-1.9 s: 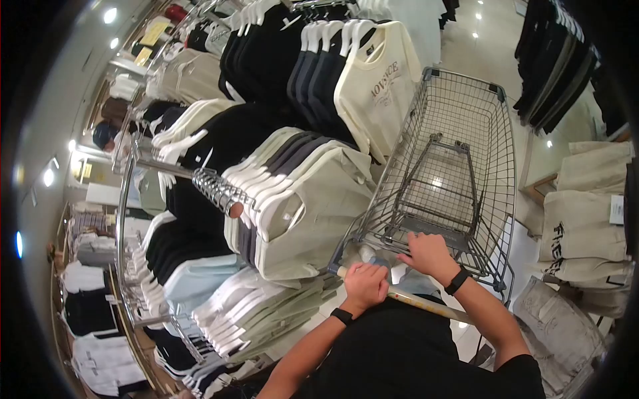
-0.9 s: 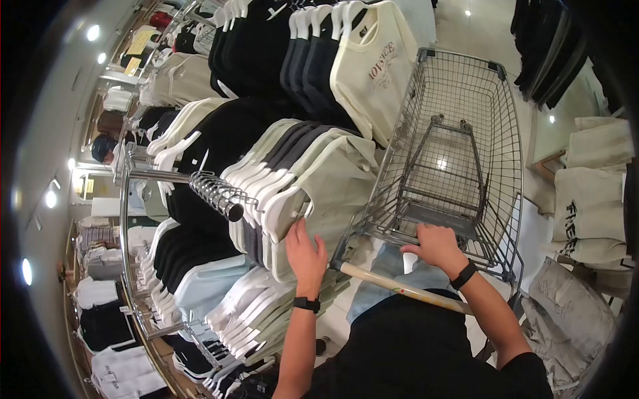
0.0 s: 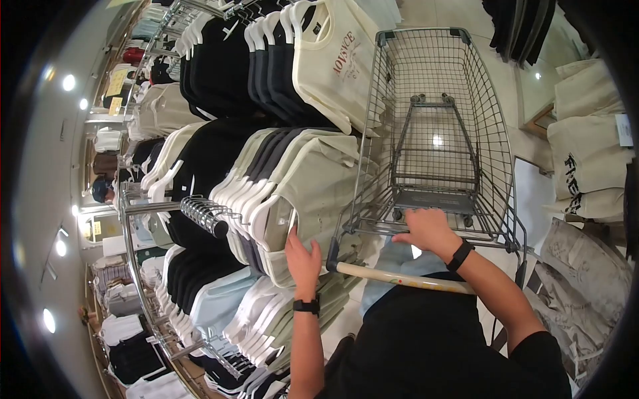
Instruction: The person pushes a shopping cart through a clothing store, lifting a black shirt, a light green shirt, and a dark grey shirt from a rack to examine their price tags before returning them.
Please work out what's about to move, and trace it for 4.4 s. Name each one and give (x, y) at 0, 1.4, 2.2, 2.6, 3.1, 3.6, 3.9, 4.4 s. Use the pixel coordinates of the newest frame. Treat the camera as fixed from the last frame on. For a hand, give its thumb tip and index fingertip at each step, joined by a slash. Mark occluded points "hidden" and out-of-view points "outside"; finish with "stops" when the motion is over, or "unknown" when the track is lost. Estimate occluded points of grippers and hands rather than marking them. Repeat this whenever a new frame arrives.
left hand: (312, 242)/(294, 226) (311, 224)/(308, 226) (322, 231)/(320, 230) (309, 223)/(313, 224) (344, 241)/(334, 228) (326, 238)/(320, 227) (324, 242)/(317, 233) (318, 239)/(308, 227)

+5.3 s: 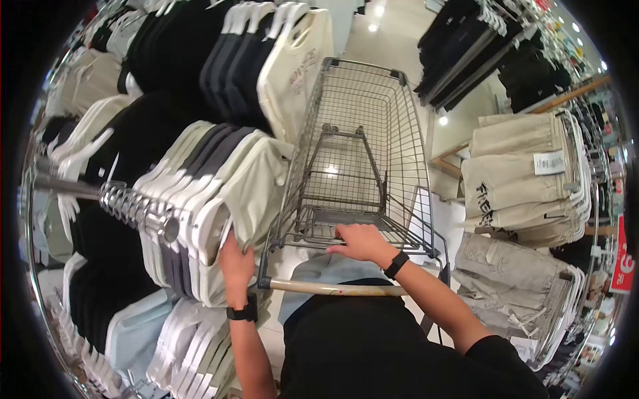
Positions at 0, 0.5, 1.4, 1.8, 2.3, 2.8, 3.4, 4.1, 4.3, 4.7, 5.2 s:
metal shopping cart: (354, 178) (336, 173) (315, 164) (308, 165) (317, 168) (322, 175) (346, 175) (369, 168) (372, 166) (381, 160) (378, 154)
light green shirt on white hanger: (250, 204) (243, 213) (212, 243) (224, 257) (229, 260) (231, 251) (249, 234) (249, 232) (248, 232) (239, 226) (240, 226)
left hand: (250, 246)/(240, 226) (245, 248)/(236, 239) (200, 267)/(195, 271) (232, 279)/(215, 270) (227, 289)/(217, 283) (228, 278)/(220, 273) (246, 282)/(242, 280) (259, 310)/(259, 307) (260, 312)/(262, 309) (252, 314)/(252, 310) (254, 306)/(251, 304)
right hand: (329, 252)/(344, 238) (326, 243)/(340, 229) (323, 238)/(337, 224) (319, 229)/(333, 217) (331, 223)/(344, 210) (337, 237)/(349, 222) (350, 243)/(359, 226) (354, 239)/(360, 224) (355, 238)/(364, 224) (357, 232)/(362, 221) (355, 224)/(358, 218)

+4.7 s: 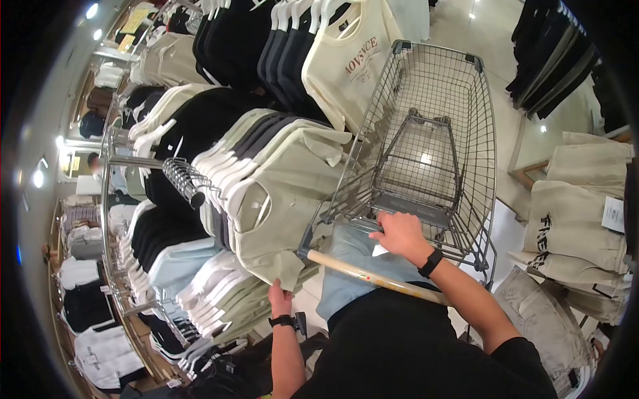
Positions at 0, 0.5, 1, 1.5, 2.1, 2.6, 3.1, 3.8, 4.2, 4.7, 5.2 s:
metal shopping cart: (419, 167) (416, 160) (414, 159) (403, 158) (427, 172) (428, 184) (395, 193) (387, 198) (398, 196) (389, 195) (390, 200)
left hand: (279, 278)/(281, 275) (283, 273)/(283, 270) (285, 276)/(287, 275) (302, 260)/(307, 271) (316, 249)/(298, 241) (313, 257)/(296, 248) (307, 264)/(292, 249) (309, 265)/(292, 247) (318, 272)/(300, 252) (317, 276)/(296, 252) (315, 273)/(295, 247)
right hand: (374, 236)/(385, 226) (372, 228)/(381, 222) (371, 226)/(380, 219) (367, 220)/(377, 214) (364, 239)/(381, 233) (365, 251)/(378, 244) (353, 255)/(367, 249) (352, 253)/(370, 237) (361, 259)/(381, 241) (361, 261)/(380, 249) (360, 260)/(380, 251)

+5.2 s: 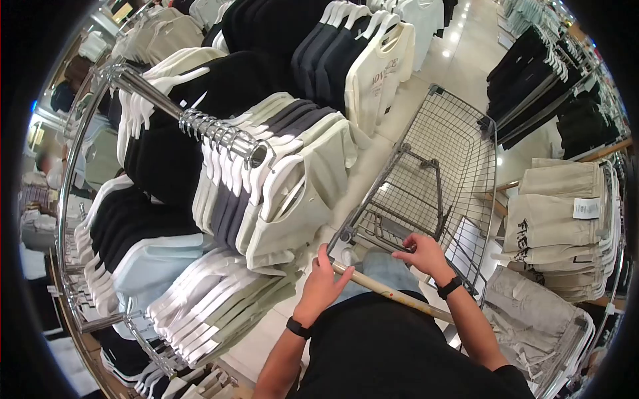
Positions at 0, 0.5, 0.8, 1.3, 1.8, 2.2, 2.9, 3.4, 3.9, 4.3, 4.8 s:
metal shopping cart: (424, 198) (425, 195) (432, 185) (437, 181) (439, 172) (427, 171) stops
left hand: (353, 270)/(325, 244) (266, 239)/(250, 235) (275, 231)/(267, 227) (272, 246)/(265, 245) (256, 255)/(250, 257) (262, 260)/(257, 262) (260, 264)/(257, 267) (251, 264)/(248, 261) stops
right hand: (396, 255)/(408, 247) (401, 249)/(416, 239) (409, 239)/(421, 228) (423, 230)/(433, 218) (430, 234)/(436, 218) (343, 168)/(340, 132) (361, 148)/(360, 140) (360, 151)/(360, 145) (365, 147)/(364, 141) stops

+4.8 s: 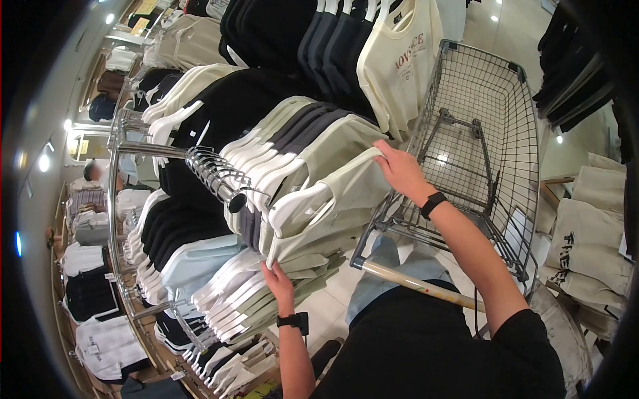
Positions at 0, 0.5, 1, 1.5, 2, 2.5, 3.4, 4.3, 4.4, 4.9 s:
metal shopping cart: (459, 172) (459, 172) (459, 172) (459, 172) (459, 172) (459, 172) (459, 172) (459, 172) (459, 172) (468, 189)
light green shirt on white hanger: (332, 204) (332, 206) (331, 205) (330, 205) (330, 205) (330, 206) (327, 225) (329, 223) (329, 220) (332, 212)
left hand: (275, 262)/(275, 259) (275, 262)/(275, 260) (275, 261)/(276, 260) (276, 261)/(275, 259) (276, 261)/(274, 259) (279, 262)/(277, 258) (327, 295)/(327, 296) (340, 294)/(339, 294) (340, 294)/(338, 294) (333, 281)/(334, 282)
right hand: (377, 156)/(378, 148) (377, 156)/(377, 147) (377, 156)/(377, 147) (375, 156)/(377, 147) (377, 155)/(378, 147) (383, 161)/(390, 155) (389, 185)/(394, 178) (401, 196)/(402, 191) (401, 197)/(402, 194) (401, 204)/(400, 203)

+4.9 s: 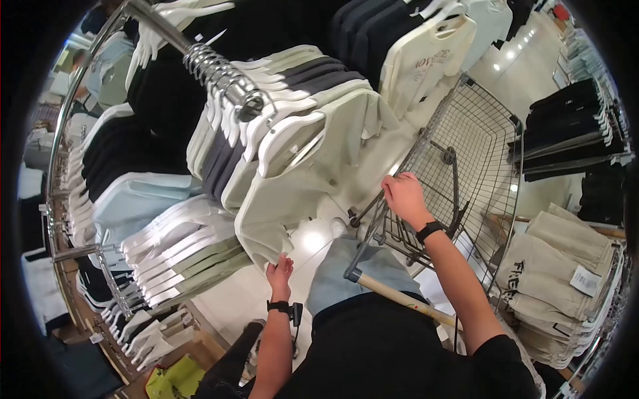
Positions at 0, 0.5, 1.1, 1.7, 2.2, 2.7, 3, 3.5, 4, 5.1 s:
metal shopping cart: (447, 195) (447, 186) (446, 166) (445, 166) (447, 164) (444, 163) stops
light green shirt on white hanger: (305, 180) (293, 180) (167, 192) (167, 192) (167, 192) (167, 192) (167, 192) (284, 180) (235, 190) (262, 184)
left hand: (285, 255)/(285, 257) (293, 241)/(293, 238) (285, 133)/(210, 104) (275, 112)/(215, 87) (265, 148)/(217, 124) (259, 179)/(218, 157) (251, 193)/(221, 177) (295, 245)/(292, 239) (227, 197)/(222, 179) (247, 212)/(226, 194)
right hand: (388, 188)/(388, 187) (374, 193)/(386, 194) (370, 186)/(381, 190) (375, 185)/(384, 187) (377, 184)/(384, 185) (377, 185)/(384, 185) stops

